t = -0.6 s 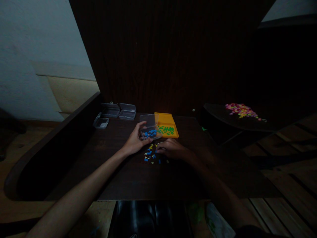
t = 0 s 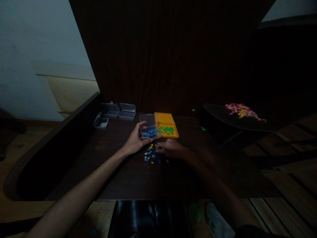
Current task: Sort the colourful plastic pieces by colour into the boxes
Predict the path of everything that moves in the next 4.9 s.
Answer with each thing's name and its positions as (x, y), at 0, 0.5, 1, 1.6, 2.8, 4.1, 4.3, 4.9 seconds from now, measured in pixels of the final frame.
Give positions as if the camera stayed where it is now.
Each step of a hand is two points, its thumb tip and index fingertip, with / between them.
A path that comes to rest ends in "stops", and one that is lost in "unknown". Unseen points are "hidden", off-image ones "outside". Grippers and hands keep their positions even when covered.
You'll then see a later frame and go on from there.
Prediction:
clear plastic box with blue pieces: (150, 128) (150, 128) (150, 128) (150, 129) (152, 131) (154, 134) stops
left hand: (153, 140)/(147, 123) (153, 140)/(147, 123) (153, 140)/(147, 124) (153, 141)/(147, 124) (156, 145)/(152, 126) stops
right hand: (158, 151)/(157, 152) (157, 154)/(157, 152) (157, 154)/(156, 154) (156, 153)/(156, 153) (157, 139)/(154, 138) (159, 141)/(156, 141) stops

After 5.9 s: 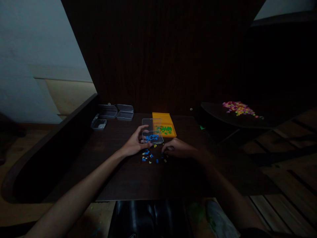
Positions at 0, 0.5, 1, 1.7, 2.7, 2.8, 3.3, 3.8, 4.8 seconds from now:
right hand: (166, 153)/(162, 154) (163, 155)/(161, 156) (161, 156)/(160, 155) (161, 157)/(160, 154) (163, 143)/(162, 142) (162, 141)/(162, 140) (161, 139)/(159, 139) (162, 150)/(160, 149) (158, 160)/(156, 159)

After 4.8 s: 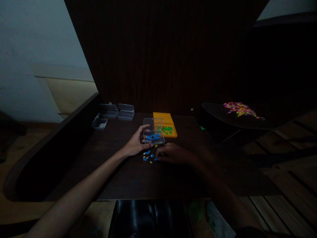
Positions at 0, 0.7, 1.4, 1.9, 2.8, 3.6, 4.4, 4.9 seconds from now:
right hand: (159, 160)/(157, 159) (160, 141)/(158, 142) (155, 158)/(154, 156) (157, 156)/(156, 154) (163, 141)/(161, 141) (159, 146)/(157, 146) (156, 159)/(154, 155) (155, 160)/(153, 156)

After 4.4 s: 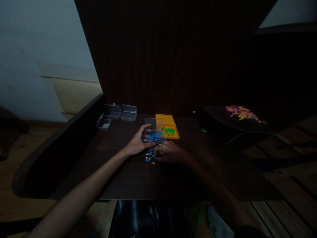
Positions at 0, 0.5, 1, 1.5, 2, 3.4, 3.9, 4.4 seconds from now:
right hand: (158, 159)/(155, 156) (157, 160)/(155, 157) (156, 143)/(154, 139) (152, 140)/(149, 140) (154, 140)/(151, 139) (159, 146)/(157, 146) (163, 137)/(162, 138) (164, 137)/(160, 137)

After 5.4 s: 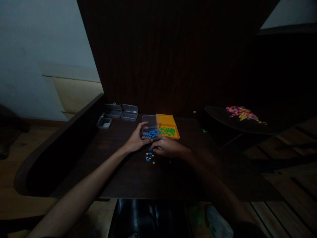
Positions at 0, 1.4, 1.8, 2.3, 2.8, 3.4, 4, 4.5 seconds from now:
right hand: (155, 150)/(151, 151) (155, 151)/(153, 151) (155, 154)/(154, 149) (153, 138)/(153, 135) (152, 139)/(152, 136) (151, 138)/(151, 136) (155, 147)/(153, 149) (153, 154)/(152, 155)

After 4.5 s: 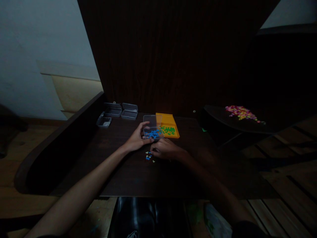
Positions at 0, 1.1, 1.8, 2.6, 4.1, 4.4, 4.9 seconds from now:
right hand: (153, 153)/(152, 154) (163, 139)/(164, 141) (163, 136)/(162, 137) (163, 136)/(162, 138) (154, 154)/(151, 153) (154, 153)/(151, 152) (162, 139)/(160, 140)

